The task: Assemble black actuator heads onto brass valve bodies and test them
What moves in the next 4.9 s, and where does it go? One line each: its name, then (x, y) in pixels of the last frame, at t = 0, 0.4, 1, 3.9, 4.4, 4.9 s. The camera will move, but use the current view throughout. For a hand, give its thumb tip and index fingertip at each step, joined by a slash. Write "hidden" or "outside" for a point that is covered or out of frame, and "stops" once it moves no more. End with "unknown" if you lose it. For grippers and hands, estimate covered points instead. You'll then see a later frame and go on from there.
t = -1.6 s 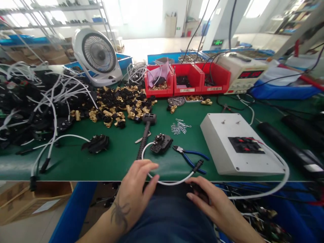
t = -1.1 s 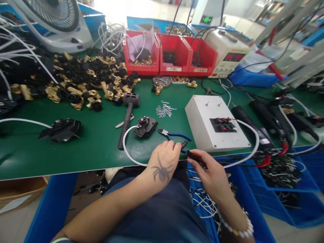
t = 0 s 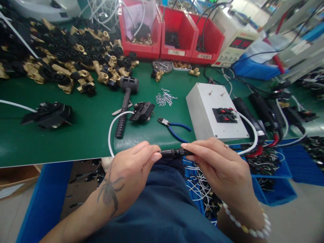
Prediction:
black rubber mallet: (125, 105) (125, 105) (125, 105) (125, 105) (101, 99) (54, 111)
white test cable with black connector: (255, 143) (244, 140) (243, 142) (238, 140) stops
left hand: (158, 150)/(161, 154) (154, 149)/(156, 153) (152, 149)/(151, 151) (106, 110)/(106, 111) (90, 120)/(90, 107) (54, 116)/(53, 108)
right hand: (190, 152)/(181, 147) (182, 153)/(175, 147) (178, 152)/(172, 149) unknown

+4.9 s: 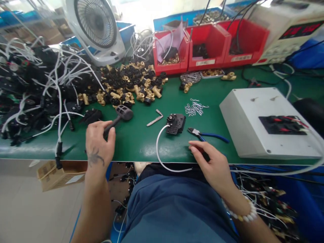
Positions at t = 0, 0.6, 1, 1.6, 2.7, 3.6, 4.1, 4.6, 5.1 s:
black actuator head with white cable: (176, 124) (194, 135) (196, 148) (200, 155) hidden hidden (175, 134) stops
brass valve body with black collar: hidden hidden hidden hidden hidden (149, 125) (180, 151) (186, 153) (186, 162)
left hand: (113, 128)/(112, 122) (183, 147)/(190, 141) (188, 163)/(180, 137) (190, 165)/(184, 148) (155, 114)/(156, 115) (159, 121)/(151, 113) (197, 160)/(184, 140) (194, 158)/(192, 142) (188, 150)/(187, 153)
right hand: (192, 147)/(188, 143) (202, 139)/(194, 124) (199, 164)/(203, 133) (204, 176)/(205, 136) unknown

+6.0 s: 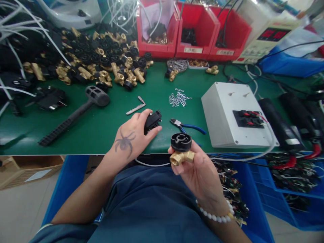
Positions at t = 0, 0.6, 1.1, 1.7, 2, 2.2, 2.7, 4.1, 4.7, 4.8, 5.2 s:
black actuator head with white cable: (152, 122) (157, 119) (164, 128) (167, 124) (177, 133) (177, 132) (165, 129) (182, 138) (159, 121) stops
brass valve body with black collar: (182, 151) (165, 150) (168, 151) (174, 147) (186, 160) (185, 159) (176, 153) (189, 167) (166, 137) stops
left hand: (159, 128)/(153, 113) (151, 121)/(157, 102) (166, 138)/(169, 108) (175, 154)/(165, 116) (186, 164)/(177, 126) (187, 162)/(177, 127) (176, 158)/(164, 127) (189, 169)/(178, 131) (166, 142)/(156, 116) stops
right hand: (194, 151)/(180, 140) (173, 151)/(163, 138) (173, 152)/(167, 135) (193, 137)/(179, 129) (210, 121)/(182, 117) (209, 116)/(183, 120) (197, 113)/(168, 115) (215, 121)/(184, 121) (177, 102)/(180, 101) (175, 103)/(177, 102) (182, 104)/(179, 103)

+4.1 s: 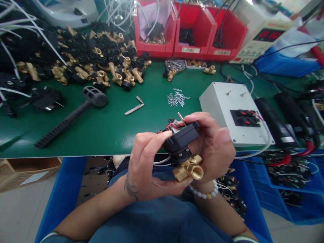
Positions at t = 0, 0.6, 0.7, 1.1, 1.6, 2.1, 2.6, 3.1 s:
black actuator head with white cable: (181, 138) (158, 121) (158, 121) (157, 121) (159, 121) (159, 121) (159, 125) (158, 125)
brass valve body with black collar: (187, 167) (164, 137) (164, 137) (164, 137) (165, 138) (165, 139) (163, 141) (164, 142)
small metal retaining clip: hidden hidden hidden hidden (172, 97) (170, 95) (169, 120) (160, 127)
left hand: (188, 168)/(177, 132) (165, 142)/(154, 117) (164, 142)/(154, 117) (164, 142)/(154, 116) (166, 144)/(156, 117) (166, 145)/(157, 117) (166, 146)/(157, 116) (168, 147)/(158, 117)
right hand: (213, 121)/(182, 121) (175, 102)/(178, 101) (173, 103)/(175, 101) (180, 104)/(177, 103) (172, 101)/(169, 99) (172, 98)/(170, 99) (173, 118)/(173, 118) (167, 124)/(161, 127)

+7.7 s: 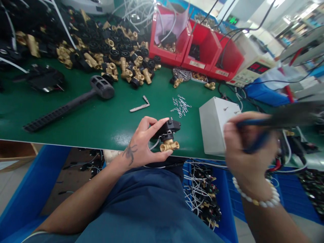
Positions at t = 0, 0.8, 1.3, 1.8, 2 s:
blue-handled cutting pliers: hidden (190, 139) (186, 141) (188, 148) (215, 135)
left hand: (169, 150)/(170, 119) (169, 150)/(170, 119) (172, 152)/(174, 122) (172, 150)/(166, 133) (172, 148)/(166, 135)

